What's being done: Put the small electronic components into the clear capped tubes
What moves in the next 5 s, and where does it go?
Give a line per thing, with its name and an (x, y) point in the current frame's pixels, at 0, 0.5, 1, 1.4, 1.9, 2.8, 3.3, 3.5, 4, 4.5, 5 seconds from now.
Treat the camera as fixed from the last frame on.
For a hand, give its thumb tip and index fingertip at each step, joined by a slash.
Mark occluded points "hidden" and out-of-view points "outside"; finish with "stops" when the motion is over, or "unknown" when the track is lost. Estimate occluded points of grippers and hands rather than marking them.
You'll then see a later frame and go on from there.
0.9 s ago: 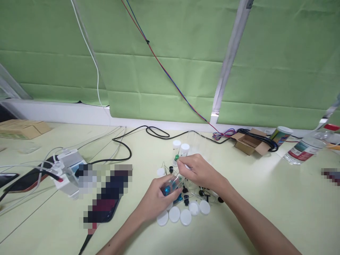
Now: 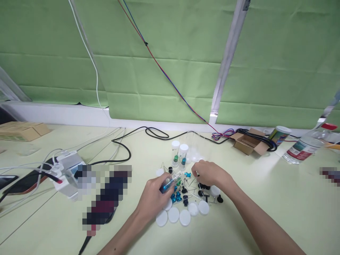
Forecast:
right hand: (202, 177)/(197, 178) (197, 176)/(193, 172) (195, 177)/(192, 174) (196, 172)/(193, 174) (196, 171)/(192, 172) stops

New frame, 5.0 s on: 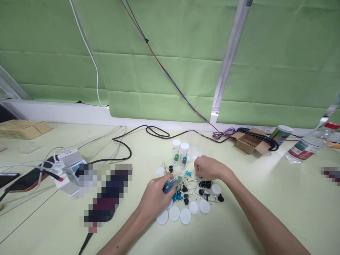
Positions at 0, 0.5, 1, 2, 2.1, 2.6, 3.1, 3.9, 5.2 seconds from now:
white tube cap: hidden (211, 155) (202, 156) hidden hidden hidden hidden (178, 165) (178, 169)
left hand: (174, 184)/(174, 187) (175, 183)/(174, 185) (176, 183)/(174, 180) (173, 180)/(172, 179) (172, 181)/(171, 183) (172, 182)/(171, 186) (170, 182)/(170, 183) (172, 182)/(173, 179) (173, 183)/(173, 185)
right hand: (202, 174)/(199, 176) (198, 166)/(201, 166) (187, 165)/(190, 165) (170, 168)/(175, 170) (168, 171)/(175, 173) (173, 167)/(176, 173) (175, 165)/(174, 170) (166, 167)/(169, 162) (176, 167)/(179, 173)

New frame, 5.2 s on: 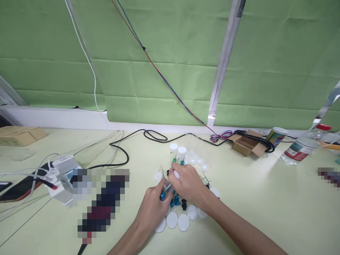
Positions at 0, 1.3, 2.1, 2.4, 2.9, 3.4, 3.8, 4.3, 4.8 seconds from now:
clear tube with blue component: (167, 190) (168, 185) (168, 186) (184, 170) (192, 163) (190, 162) stops
white tube cap: (176, 174) (174, 168) (174, 169) (191, 154) (195, 152) (193, 151) stops
left hand: (171, 189)/(171, 190) (177, 186)/(175, 191) (174, 186)/(170, 186) (168, 183)/(165, 174) (167, 181)/(165, 178) (169, 182)/(168, 181) stops
right hand: (174, 172)/(177, 178) (165, 173)/(172, 176) (166, 175)/(173, 178) (181, 160)/(189, 162) (191, 155)/(197, 157) (187, 156)/(193, 156) (189, 156)/(194, 156) (188, 158)/(193, 154) (204, 148)/(207, 141)

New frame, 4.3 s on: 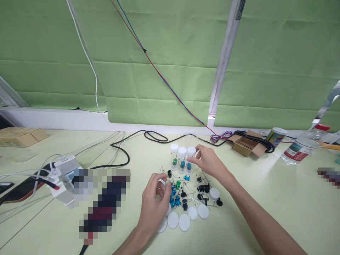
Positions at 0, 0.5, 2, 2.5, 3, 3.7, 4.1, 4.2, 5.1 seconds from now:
empty clear tube: hidden hidden (178, 187) (170, 187) (154, 179) (150, 175) (155, 177) (157, 177) (158, 177)
left hand: (170, 183)/(169, 181) (171, 183)/(170, 181) (182, 194)/(179, 181) (176, 189)/(175, 180) (164, 181)/(160, 180) (163, 177)/(158, 177) (166, 179)/(162, 179) (167, 180)/(163, 180) (168, 179)/(164, 175)
right hand: (188, 158)/(193, 154) (204, 148)/(207, 141) (181, 176)/(183, 168) (183, 178)/(178, 166) (189, 183)/(184, 184) (186, 184)/(179, 186) (188, 185)/(182, 188) (188, 185)/(182, 188) (183, 184)/(182, 185)

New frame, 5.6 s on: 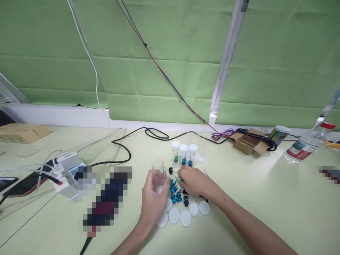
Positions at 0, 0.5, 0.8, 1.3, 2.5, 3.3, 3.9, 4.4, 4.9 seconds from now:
empty clear tube: (158, 176) (144, 173) (146, 172) (152, 171) stops
green metal component: (181, 181) (182, 181) (182, 180) hidden (176, 182) (175, 180) (186, 197) (181, 188) (175, 182)
left hand: (169, 178)/(164, 179) (158, 171)/(154, 172) (156, 172)/(153, 169) (163, 171)/(152, 167) (179, 185)/(177, 184) (178, 184)/(175, 185) (186, 201)/(187, 195) (182, 193)/(182, 189) (179, 185)/(176, 184)
right hand: (183, 182)/(183, 182) (183, 182)/(182, 182) (185, 182)/(181, 183) (184, 181)/(181, 185) (179, 180)/(176, 185) (200, 163)/(200, 170) (206, 172)/(202, 171) (211, 175)/(207, 174) (205, 180)/(203, 183)

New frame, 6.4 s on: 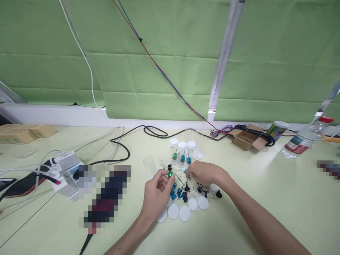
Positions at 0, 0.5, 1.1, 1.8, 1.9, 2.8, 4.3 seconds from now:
green metal component: (169, 174) (169, 174) (159, 170) (157, 171) (158, 171) (160, 171) (165, 174)
left hand: (174, 176)/(171, 178) (174, 176)/(170, 177) (165, 172)/(162, 173) (163, 173)/(159, 173) (163, 173)/(159, 173) (165, 173)/(162, 175) (170, 177)/(167, 179)
right hand: (201, 178)/(188, 180) (200, 177)/(194, 182) (195, 179)/(185, 178) (186, 179)/(175, 177) (186, 179)/(176, 178) (186, 181)/(182, 182) (218, 187)/(215, 180)

